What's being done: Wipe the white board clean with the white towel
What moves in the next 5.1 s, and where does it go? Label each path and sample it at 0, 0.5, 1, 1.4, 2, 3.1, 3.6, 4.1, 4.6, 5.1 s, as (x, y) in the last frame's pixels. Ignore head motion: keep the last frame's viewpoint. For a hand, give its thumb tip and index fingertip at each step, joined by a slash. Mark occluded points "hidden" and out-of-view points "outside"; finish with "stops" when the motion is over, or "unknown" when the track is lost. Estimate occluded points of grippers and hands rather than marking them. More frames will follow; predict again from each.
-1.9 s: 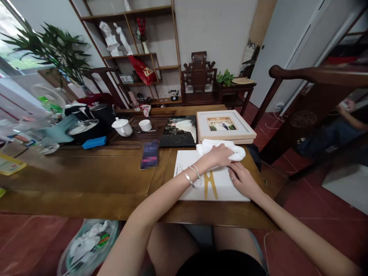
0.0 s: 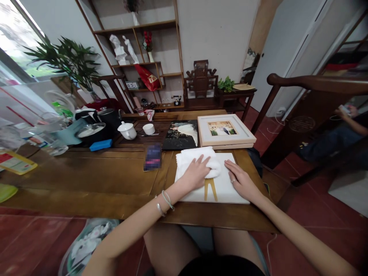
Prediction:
white towel: (198, 163) (203, 187) (199, 191) (197, 165) (179, 165) (184, 185) (186, 158) (184, 211) (192, 164) (195, 171)
left hand: (203, 176)/(208, 170) (208, 203)/(213, 199) (205, 213)/(209, 207) (200, 179)/(206, 175) (179, 179)/(185, 179) (178, 201)/(195, 198) (185, 169)/(193, 166) (174, 236)/(187, 238) (208, 181)/(204, 177) (207, 188)/(207, 183)

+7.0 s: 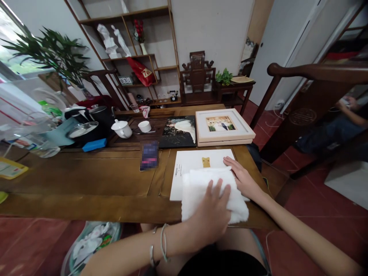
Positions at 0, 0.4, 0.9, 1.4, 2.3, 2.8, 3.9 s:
white towel: (213, 195) (206, 168) (196, 169) (194, 189) (193, 199) (183, 173) (176, 181)
left hand: (229, 220)/(227, 212) (219, 186)/(218, 179) (198, 182)/(204, 183) (203, 211)/(205, 207) (200, 222)/(203, 215) (190, 192)/(190, 191) (173, 198)/(182, 196)

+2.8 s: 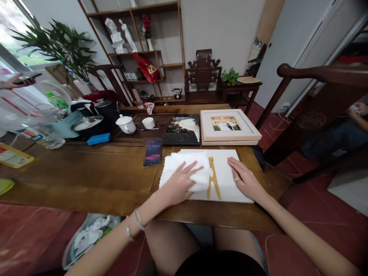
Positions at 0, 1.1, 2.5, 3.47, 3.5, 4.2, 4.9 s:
white towel: (186, 172) (179, 179) (218, 152) (182, 155) (182, 158) (183, 166) (199, 158)
left hand: (193, 191)/(192, 190) (176, 196)/(185, 194) (222, 160)/(225, 163) (181, 169)/(186, 169) (180, 171)/(186, 172) (182, 181)/(191, 180) (205, 171)/(210, 167)

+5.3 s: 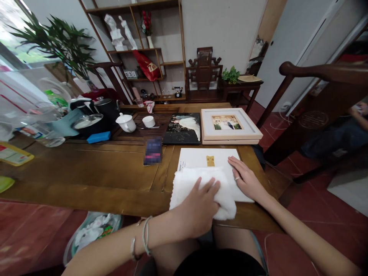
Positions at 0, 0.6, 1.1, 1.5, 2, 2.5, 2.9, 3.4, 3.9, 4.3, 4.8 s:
white towel: (202, 192) (212, 185) (213, 177) (207, 168) (215, 152) (184, 164) (185, 156) (184, 175) (182, 169) (187, 155) (191, 193)
left hand: (213, 213)/(213, 207) (227, 207)/(225, 200) (228, 196)/(227, 189) (211, 183)/(215, 179) (219, 161)/(224, 161) (182, 176)/(191, 175) (182, 167)/(192, 167) (176, 192)/(189, 195) (177, 179)/(185, 182) (184, 169)/(194, 168) (195, 210)/(204, 207)

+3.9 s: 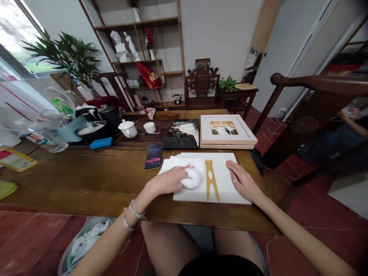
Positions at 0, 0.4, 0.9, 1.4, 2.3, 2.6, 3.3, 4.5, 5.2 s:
white towel: (182, 172) (187, 159) (191, 195) (197, 165) (201, 186) (194, 173) (213, 198) (221, 156) (185, 169)
left hand: (177, 182)/(185, 185) (184, 172)/(194, 171) (195, 212)/(204, 210) (208, 183)/(210, 178) (214, 208)/(212, 202) (201, 187)/(203, 184) (229, 219)/(227, 211) (222, 165)/(230, 165) (182, 186)/(193, 184)

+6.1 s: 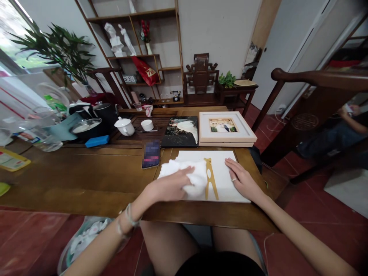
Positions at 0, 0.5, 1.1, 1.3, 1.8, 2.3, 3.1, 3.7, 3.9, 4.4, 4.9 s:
white towel: (183, 178) (185, 159) (180, 175) (184, 169) (180, 174) (194, 178) (196, 155) (217, 151) (219, 153) (211, 185) (210, 172)
left hand: (179, 190)/(188, 193) (198, 172)/(196, 168) (194, 193)/(187, 190) (201, 188)/(191, 184) (195, 191)/(185, 192) (216, 200)/(208, 194) (213, 164)/(206, 164) (238, 158)/(227, 159) (239, 161)/(226, 160) (227, 204)/(223, 197) (224, 187)/(224, 179)

